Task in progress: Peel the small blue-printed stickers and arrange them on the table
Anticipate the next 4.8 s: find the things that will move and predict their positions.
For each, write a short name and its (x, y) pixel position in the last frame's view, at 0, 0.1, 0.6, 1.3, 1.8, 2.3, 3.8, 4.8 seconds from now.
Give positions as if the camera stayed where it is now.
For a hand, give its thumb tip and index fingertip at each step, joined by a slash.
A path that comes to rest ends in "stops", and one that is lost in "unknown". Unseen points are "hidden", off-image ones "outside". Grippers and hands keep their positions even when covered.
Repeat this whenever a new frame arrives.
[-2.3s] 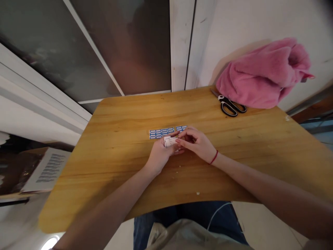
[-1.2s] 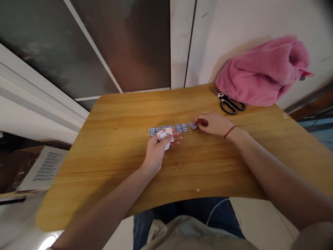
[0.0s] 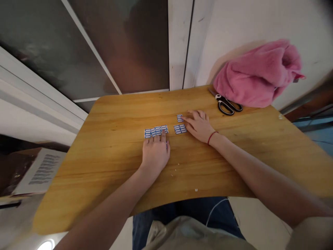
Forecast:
stack of blue-printed stickers: (169, 144) (168, 144) (167, 145) (165, 144) (165, 145) hidden (165, 145) (161, 141)
blue-printed sticker piece: (177, 129) (177, 129) (174, 132) (174, 133) (174, 134) hidden (176, 137) hidden
blue-printed sticker piece: (180, 118) (178, 119) (168, 128) (167, 129) (166, 129) (167, 129) (164, 131) (162, 131)
left hand: (167, 142)/(164, 131) (166, 142)/(163, 131) (165, 143)/(163, 132) (163, 141)/(160, 131) (164, 141)/(162, 131) (163, 141)/(157, 132) (164, 141)/(160, 131) (162, 139)/(160, 135)
right hand: (187, 124)/(182, 118) (184, 125)/(180, 119) (176, 133)/(170, 127) (174, 137)/(167, 130) (175, 135)/(168, 129) (174, 137)/(167, 131) (172, 139)/(167, 130) (172, 140)/(165, 131)

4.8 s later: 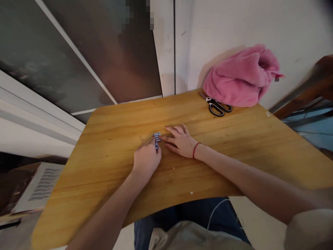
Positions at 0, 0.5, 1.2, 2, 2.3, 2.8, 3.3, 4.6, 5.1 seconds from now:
stack of blue-printed stickers: (157, 147) (157, 147) (149, 138) (151, 141) (151, 139) (159, 145) (162, 145) (156, 142) (157, 144)
blue-printed sticker piece: (157, 137) (158, 138) (155, 140) (159, 143) hidden hidden hidden (192, 112) (198, 111)
left hand: (157, 145)/(156, 140) (156, 146)/(154, 145) (157, 145)/(152, 138) (163, 145)/(155, 146) (164, 139)/(161, 138) (165, 144)/(165, 144) (166, 146)/(168, 142) (163, 140)/(161, 134) (163, 142)/(164, 135)
right hand: (166, 145)/(159, 137) (166, 145)/(161, 137) (167, 145)/(161, 142) (165, 145)/(164, 143) (175, 131)/(174, 131) (173, 140)/(172, 139) (171, 143)/(170, 142) (194, 111)/(195, 114) (202, 110)/(201, 112)

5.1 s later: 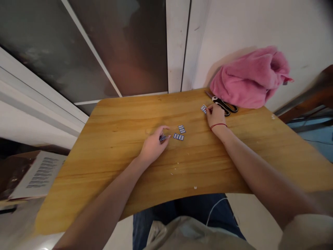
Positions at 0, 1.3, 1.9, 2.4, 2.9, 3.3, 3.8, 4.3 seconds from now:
stack of blue-printed stickers: (162, 138) (167, 144) (156, 138) (159, 137) (159, 136) stops
blue-printed sticker piece: (178, 137) (178, 136) (167, 132) stops
blue-printed sticker piece: (182, 129) (182, 129) (174, 132) stops
left hand: (169, 137)/(169, 130) (171, 142)/(175, 137) (156, 138)/(163, 134) (159, 136)/(161, 128) (159, 136)/(164, 129) stops
right hand: (207, 109)/(206, 110) (184, 127)/(182, 126) (172, 145)/(167, 137) (171, 147)/(166, 136) (171, 149)/(165, 138) (171, 147)/(166, 139) (174, 143)/(169, 136) (175, 143)/(168, 137)

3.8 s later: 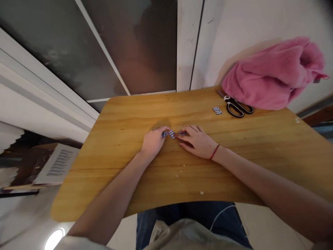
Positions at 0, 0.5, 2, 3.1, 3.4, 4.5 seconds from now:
stack of blue-printed stickers: (164, 134) (165, 134) (164, 138) (159, 136) (155, 133) (153, 133)
blue-printed sticker piece: (172, 134) (171, 134) (168, 136) (162, 133) stops
blue-printed sticker piece: (182, 133) (182, 134) (176, 134) (167, 133) stops
left hand: (165, 134)/(170, 131) (165, 134)/(171, 129) (168, 137)/(168, 132) (163, 135)/(161, 130) (162, 132)/(159, 125) (160, 133)/(160, 127)
right hand: (181, 144)/(175, 136) (181, 143)/(174, 137) (184, 142)/(178, 143) (182, 144)/(169, 136) (182, 144)/(168, 137) (180, 146)/(167, 138)

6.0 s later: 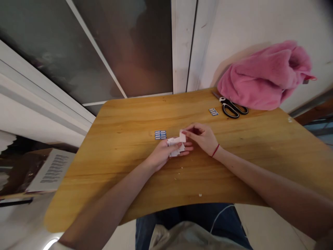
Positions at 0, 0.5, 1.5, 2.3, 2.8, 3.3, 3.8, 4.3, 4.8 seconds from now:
stack of blue-printed stickers: (175, 147) (183, 163) (172, 145) (176, 148) (172, 146) (174, 148) (174, 148) (176, 146) (178, 148)
blue-printed sticker piece: (183, 136) (172, 134) (169, 133) (169, 133) (169, 133) (169, 133) (169, 133) (169, 133) (173, 131)
blue-printed sticker piece: hidden hidden hidden hidden (181, 140) (185, 130) (185, 130) (185, 129) (186, 128)
left hand: (184, 143)/(188, 139) (194, 163)/(203, 164) (182, 140)/(181, 140) (187, 145)/(185, 147) (183, 142)/(182, 141) (185, 144)/(183, 145) (186, 145)/(182, 146) (187, 147)/(188, 151) (173, 142)/(172, 135)
right hand: (184, 130)/(185, 131) (178, 140)/(172, 137) (182, 133)/(182, 135) (185, 134)/(176, 131) (182, 133)/(182, 134) (186, 133)/(187, 134) (188, 126)/(187, 126) (185, 131)/(185, 125) (187, 125)/(188, 126)

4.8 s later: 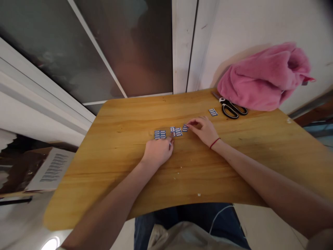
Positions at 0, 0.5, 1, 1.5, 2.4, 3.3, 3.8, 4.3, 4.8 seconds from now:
blue-printed sticker piece: (163, 134) (163, 134) (163, 134) (163, 134) (160, 135) (155, 134) stops
blue-printed sticker piece: (173, 131) (173, 135) (172, 138) (166, 133) stops
blue-printed sticker piece: (186, 128) (185, 135) (187, 132) (186, 134) stops
left hand: (173, 142)/(172, 135) (186, 149)/(181, 142) (178, 150)/(172, 139) (171, 145)/(164, 134) (163, 143)/(155, 132) (164, 142)/(157, 134) stops
right hand: (187, 125)/(187, 126) (180, 130)/(180, 130) (181, 132)/(177, 132) (190, 131)/(186, 133) (187, 132)/(184, 134) stops

